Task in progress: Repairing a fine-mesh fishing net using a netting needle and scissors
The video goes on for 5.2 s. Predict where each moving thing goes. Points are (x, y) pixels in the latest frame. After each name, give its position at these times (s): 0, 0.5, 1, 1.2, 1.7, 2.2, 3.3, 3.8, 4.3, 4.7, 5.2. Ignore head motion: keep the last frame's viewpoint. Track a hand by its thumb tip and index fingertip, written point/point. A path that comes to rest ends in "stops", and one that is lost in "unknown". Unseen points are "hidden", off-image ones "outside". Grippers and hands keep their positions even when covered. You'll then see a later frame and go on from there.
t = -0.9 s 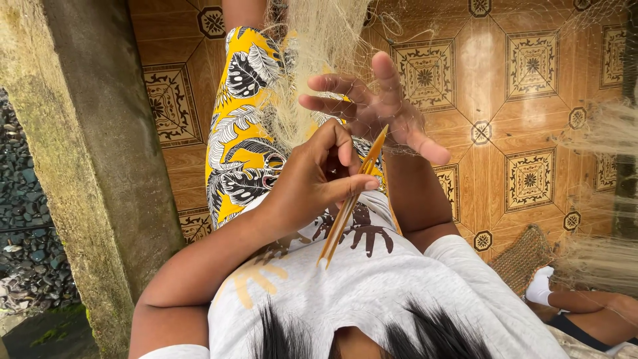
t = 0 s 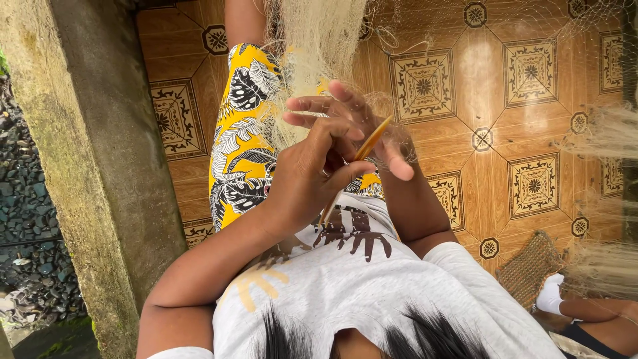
yellow netting needle: (356, 165) (352, 156) (329, 126) (291, 107) (216, 159) (328, 176) (230, 109) (186, 129) (227, 92) (255, 132) (258, 142)
pale fine-mesh fishing net: (319, 65) (317, 66) (314, 65) (313, 67) (304, 79) (305, 80) (308, 77) (308, 73) (308, 76) (305, 78) (299, 79)
left hand: (371, 167)/(353, 137) (362, 152)/(354, 140) (343, 128)/(330, 120) (271, 114)/(258, 102) (201, 154)/(185, 134) (310, 178)/(331, 163) (316, 118)/(318, 136) (293, 102)/(285, 98) (293, 101)/(299, 91) (319, 152)/(299, 155) (299, 159)/(298, 154)
right hand: (415, 176)/(335, 88) (397, 179)/(324, 89) (398, 167)/(311, 94) (412, 152)/(313, 93) (419, 143)/(318, 92) (425, 142)/(322, 91) (404, 123)/(300, 117) (403, 121)/(302, 114) (399, 124)/(295, 122) (395, 128)/(301, 127) (391, 139)/(298, 146)

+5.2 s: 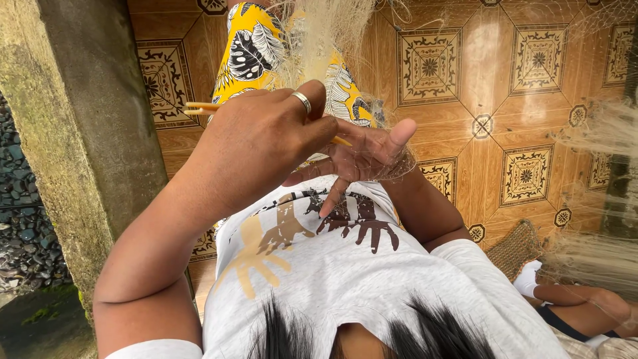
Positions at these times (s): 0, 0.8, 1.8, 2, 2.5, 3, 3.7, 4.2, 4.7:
yellow netting needle: (269, 120) (313, 141) (366, 145) (402, 219) (371, 225) (333, 206) (362, 145) (185, 74) (330, 125)
pale fine-mesh fishing net: (319, 50) (315, 53) (316, 50) (313, 54) (321, 55) (319, 49) (320, 47) (319, 45) (331, 32)
left hand: (313, 141)/(314, 136) (342, 156)/(346, 147) (409, 190)/(406, 181) (432, 271)/(424, 274) (370, 253)/(383, 238) (356, 195)/(371, 193) (363, 150)/(403, 123) (235, 67)/(196, 55) (325, 129)/(340, 70)
right hand: (415, 125)/(311, 127) (400, 119)/(290, 142) (401, 109)/(289, 87) (434, 90)/(318, 46) (459, 93)/(342, 35) (440, 99)/(313, 63) (413, 107)/(322, 41) (428, 99)/(308, 93) (448, 103)/(338, 92)

